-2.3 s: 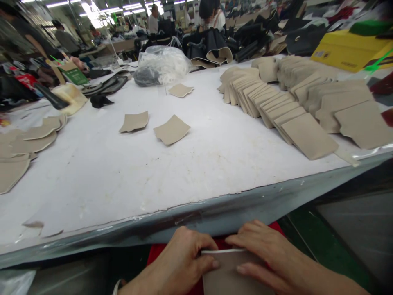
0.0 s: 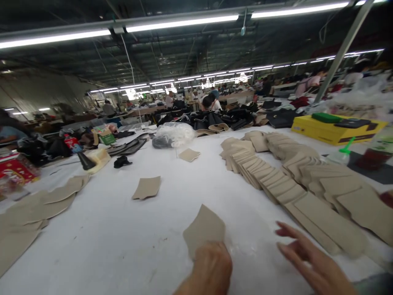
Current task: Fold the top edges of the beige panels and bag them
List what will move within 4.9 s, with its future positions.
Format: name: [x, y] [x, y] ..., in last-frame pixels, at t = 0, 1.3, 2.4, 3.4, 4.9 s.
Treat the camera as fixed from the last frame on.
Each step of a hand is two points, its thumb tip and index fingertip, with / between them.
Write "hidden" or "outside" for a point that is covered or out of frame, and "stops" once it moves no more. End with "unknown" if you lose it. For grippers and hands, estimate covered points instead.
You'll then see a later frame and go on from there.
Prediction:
beige panel: [204, 234] outside outside outside outside
left hand: [214, 257]/[217, 255] outside outside outside outside

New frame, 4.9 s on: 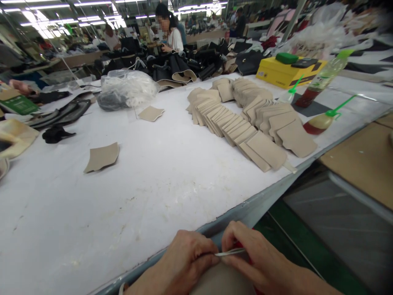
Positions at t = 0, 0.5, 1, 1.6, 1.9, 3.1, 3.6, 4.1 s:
beige panel: [223, 279] [226, 279] [229, 279] [225, 275] [220, 271] [270, 148] stops
beige panel: [103, 157] [103, 157] [103, 157] [103, 157] [103, 157] [104, 154] [110, 158] [197, 210]
left hand: [219, 257]/[220, 275] [220, 258]/[217, 274] [228, 257]/[221, 274] [218, 256]/[219, 266] [197, 257]/[200, 264] [122, 160]/[102, 149] [124, 162]/[119, 162] [220, 227]/[216, 223]
right hand: [229, 255]/[228, 257] [232, 260]/[234, 261] [233, 257]/[237, 259] [228, 252]/[230, 261] [224, 256]/[217, 254] [315, 143]/[311, 125] unknown

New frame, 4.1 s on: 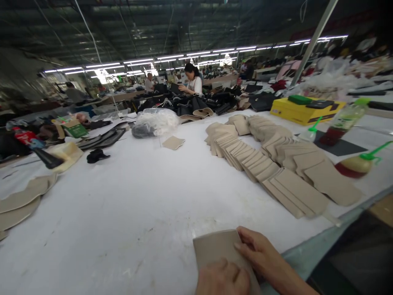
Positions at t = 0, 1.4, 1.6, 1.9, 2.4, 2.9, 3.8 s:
beige panel: [221, 258] outside outside outside outside outside outside
left hand: [250, 289]/[244, 281] [223, 294]/outside [216, 286]/[219, 294] [206, 259]/[211, 266] outside outside outside
right hand: [229, 241]/[235, 249] outside outside outside outside outside outside

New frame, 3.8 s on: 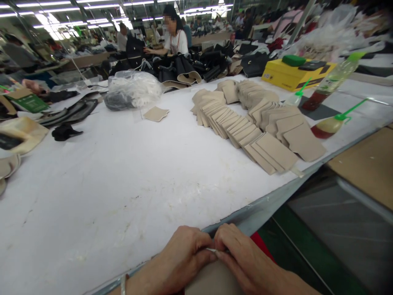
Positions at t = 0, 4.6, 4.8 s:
beige panel: [214, 279] [231, 128] [254, 129]
left hand: [214, 257]/[216, 266] [227, 120]/[214, 127] [243, 129]/[241, 124]

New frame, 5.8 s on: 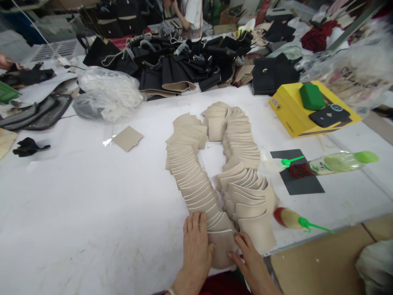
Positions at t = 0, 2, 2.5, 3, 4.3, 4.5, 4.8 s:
stack of beige panels: [198, 193] [199, 202] [198, 201] [199, 201] [197, 194] [198, 194] [199, 197]
left hand: [207, 242]/[204, 214] [205, 244]/[209, 231] [207, 248]/[211, 233] [205, 248]/[210, 236] [208, 237]/[205, 211] stops

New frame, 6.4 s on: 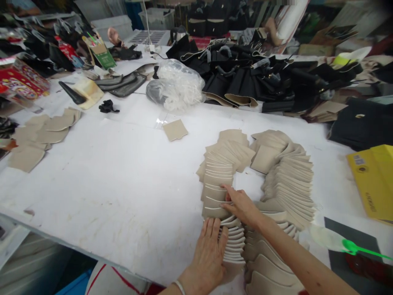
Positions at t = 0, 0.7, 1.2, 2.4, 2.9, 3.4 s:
stack of beige panels: [221, 216] [221, 214] [222, 215] [222, 229] [220, 236] [206, 242]
left hand: [226, 268]/[226, 228] [229, 263]/[226, 223] [230, 263]/[225, 223] [216, 263]/[197, 228] [218, 274]/[193, 244] [188, 256]/[189, 234]
right hand: [223, 203]/[219, 188] [224, 199]/[221, 193] [224, 197]/[218, 177] [230, 223]/[219, 210] [228, 237]/[210, 220] [207, 238]/[191, 220]

